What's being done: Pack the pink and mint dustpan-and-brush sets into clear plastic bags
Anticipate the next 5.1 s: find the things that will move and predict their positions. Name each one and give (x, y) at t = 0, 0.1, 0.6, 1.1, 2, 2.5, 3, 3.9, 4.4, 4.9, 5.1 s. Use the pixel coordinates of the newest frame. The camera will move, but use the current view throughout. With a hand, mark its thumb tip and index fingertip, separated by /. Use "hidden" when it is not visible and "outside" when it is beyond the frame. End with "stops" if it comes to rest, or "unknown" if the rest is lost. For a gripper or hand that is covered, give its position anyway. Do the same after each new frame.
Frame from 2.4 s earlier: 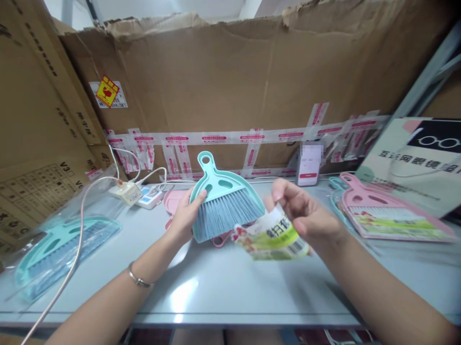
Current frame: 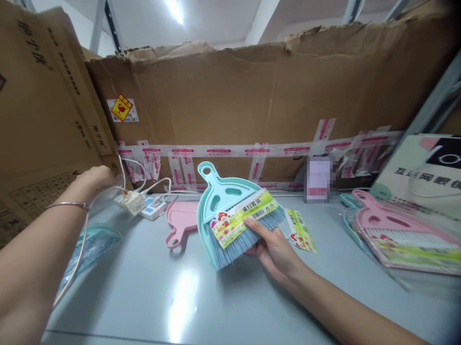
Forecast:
mint dustpan and brush set: (236, 213) (238, 213) (258, 197) (275, 192) (241, 270) (230, 244) (230, 218) (223, 218) (226, 219) (219, 215) (222, 217)
yellow-green label card: (243, 218) (245, 218) (273, 201) (290, 191) (252, 265) (237, 244) (238, 222) (230, 222) (230, 223) (222, 211) (225, 215)
clear plastic bag: (107, 195) (105, 195) (183, 178) (201, 231) (213, 214) (220, 224) (221, 207) (219, 210) (220, 217) stops
left hand: (128, 175)/(111, 180) (124, 182)/(107, 183) (185, 203)/(187, 208) (202, 236)/(206, 223) (205, 226)/(208, 226) (217, 228)/(218, 229) (192, 198)/(210, 198) (214, 230)/(218, 220) (211, 242)/(219, 229) (205, 225)/(210, 217) (207, 228)/(213, 219)
right hand: (244, 219)/(243, 206) (245, 218)/(244, 205) (269, 204)/(268, 186) (283, 197)/(285, 178) (250, 267)/(251, 250) (233, 247)/(237, 234) (236, 224)/(237, 213) (239, 220)/(239, 214) (240, 222)/(242, 214) (253, 223)/(261, 234) (253, 232)/(244, 211)

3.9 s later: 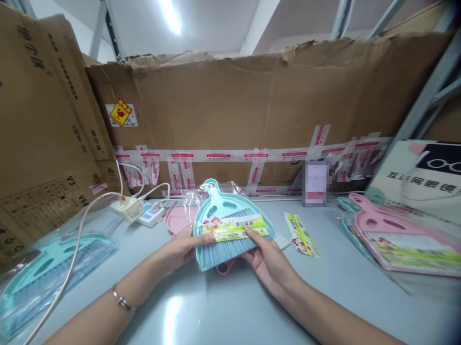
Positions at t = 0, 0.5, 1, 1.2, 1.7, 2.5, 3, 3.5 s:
mint dustpan and brush set: (227, 223) (229, 223) (222, 218) (226, 221) (228, 218) (227, 216) (235, 214) (235, 210)
yellow-green label card: (233, 228) (233, 225) (225, 215) (229, 218) (232, 219) (232, 218) (236, 219) (239, 220)
clear plastic bag: (222, 216) (223, 221) (221, 222) (222, 224) (228, 225) (228, 232) (235, 223) (235, 215)
left hand: (218, 237)/(221, 226) (216, 249)/(222, 235) (209, 231)/(213, 222) (210, 234)/(215, 225) (216, 248)/(214, 213) (213, 230)/(213, 223) (233, 269)/(218, 215) (212, 227)/(211, 221)
right hand: (244, 226)/(243, 219) (245, 228)/(246, 219) (258, 228)/(266, 240) (259, 238)/(248, 216) (255, 234)/(260, 230) (265, 243)/(258, 207) (268, 226)/(262, 232) (266, 229)/(280, 200)

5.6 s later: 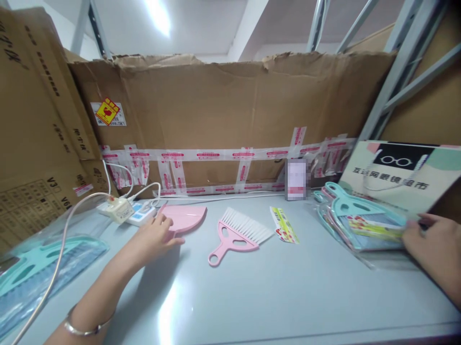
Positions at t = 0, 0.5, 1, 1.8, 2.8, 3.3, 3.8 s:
yellow-green label card: (376, 226) (382, 234) stops
pink dustpan: (184, 218) (179, 211) (184, 224) (216, 219) (192, 223) (209, 231) (222, 230)
pink brush with white bristles: (239, 236) (239, 236) (239, 236) (239, 236) (218, 214) (217, 213) (221, 223)
left hand: (181, 235)/(174, 229) (152, 214)/(158, 212) (157, 192)/(160, 193) (201, 207)/(203, 202) (199, 202)/(205, 200) (210, 214)/(210, 203) (214, 224)/(212, 207)

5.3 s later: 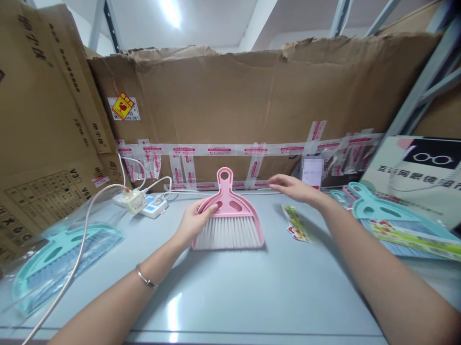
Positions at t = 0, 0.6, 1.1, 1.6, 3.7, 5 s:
yellow-green label card: (297, 223) (292, 222) (222, 212) (227, 214) (264, 205) (307, 342)
pink dustpan: (228, 219) (225, 219) (217, 210) (219, 209) (252, 203) (286, 326)
pink brush with white bristles: (227, 215) (225, 215) (216, 199) (218, 199) (248, 193) (277, 310)
clear plastic bag: hidden hidden hidden hidden (59, 129) (233, 231)
left hand: (220, 205)/(221, 200) (218, 203)/(218, 200) (209, 196)/(207, 196) (222, 209)/(214, 197) (99, 176)/(102, 172) (228, 258)/(230, 260)
right hand: (266, 190)/(266, 188) (285, 213)/(291, 205) (231, 200)/(241, 202) (235, 197)/(245, 199) (258, 201)/(259, 192) (303, 316)/(286, 304)

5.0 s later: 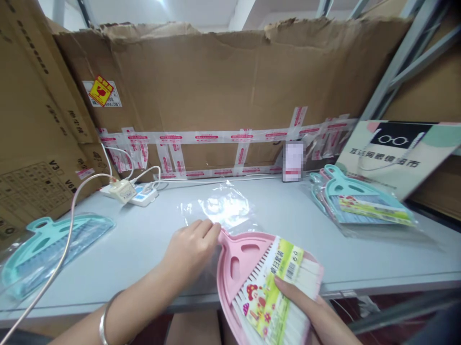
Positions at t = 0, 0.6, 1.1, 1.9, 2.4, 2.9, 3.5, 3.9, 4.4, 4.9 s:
yellow-green label card: (274, 289) (249, 274) (249, 264) (240, 245) (244, 259) (244, 265) (237, 257) (239, 250) (227, 205) (218, 204)
pink dustpan: (261, 283) (246, 254) (241, 247) (237, 239) (240, 251) (239, 251) (234, 244) (235, 237) (220, 195) (212, 195)
pink brush with white bristles: (254, 271) (240, 242) (237, 234) (234, 229) (238, 240) (237, 242) (232, 236) (233, 227) (219, 188) (210, 187)
clear plastic bag: (218, 211) (233, 230) (238, 235) (237, 251) (244, 268) (240, 258) (234, 249) (235, 242) (221, 199) (214, 204)
left hand: (213, 234)/(215, 236) (223, 251)/(234, 252) (196, 239)/(204, 228) (217, 255)/(206, 246) (216, 272)/(194, 247) (211, 298)/(212, 290) (200, 269)/(199, 244) (203, 249)/(191, 226) (207, 189)/(207, 183) (195, 187)/(194, 184)
right hand: (273, 273)/(262, 267) (248, 260)/(240, 246) (247, 253)/(251, 240) (272, 266)/(249, 257) (284, 316)/(272, 290) (281, 278)/(272, 272) (279, 259)/(271, 250) (278, 250)/(267, 238) (256, 207)/(249, 190) (247, 204)/(240, 205)

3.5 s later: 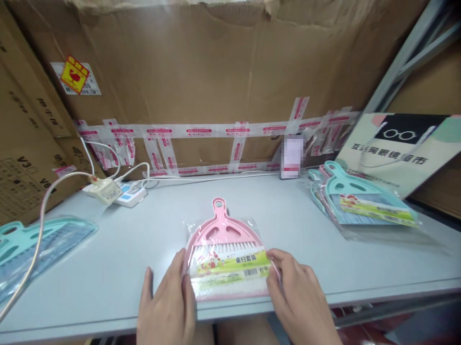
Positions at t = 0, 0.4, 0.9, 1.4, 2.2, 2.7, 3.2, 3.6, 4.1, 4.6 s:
yellow-green label card: (230, 262) (233, 255) (219, 206) (210, 204) (225, 231) (279, 207) stops
pink dustpan: (226, 251) (227, 244) (212, 195) (204, 195) (204, 190) (189, 187) (208, 192) (225, 205) (223, 201) (212, 206)
pink brush with white bristles: (225, 241) (226, 233) (211, 188) (202, 187) (202, 186) (187, 182) (205, 187) (223, 203) (222, 198) (210, 203)
clear plastic bag: (227, 257) (227, 250) (213, 200) (205, 206) (202, 198) (190, 193) (204, 193) (123, 138) (34, 181) hidden
left hand: (188, 280)/(188, 250) (190, 261)/(179, 232) (197, 190)/(198, 183) (184, 187)/(184, 183) (177, 186)/(181, 185) (161, 183)/(164, 183) (178, 187)/(182, 193) (56, 139)/(66, 151) (102, 151)/(91, 136) (191, 191)/(199, 174)
right hand: (275, 268)/(267, 257) (275, 257)/(263, 244) (252, 208)/(244, 190) (241, 205)/(234, 206) (223, 211)/(222, 210) (266, 188)/(271, 181) (229, 202)/(228, 200) (239, 200)/(239, 195) (239, 198)/(239, 192) (240, 193)/(245, 185)

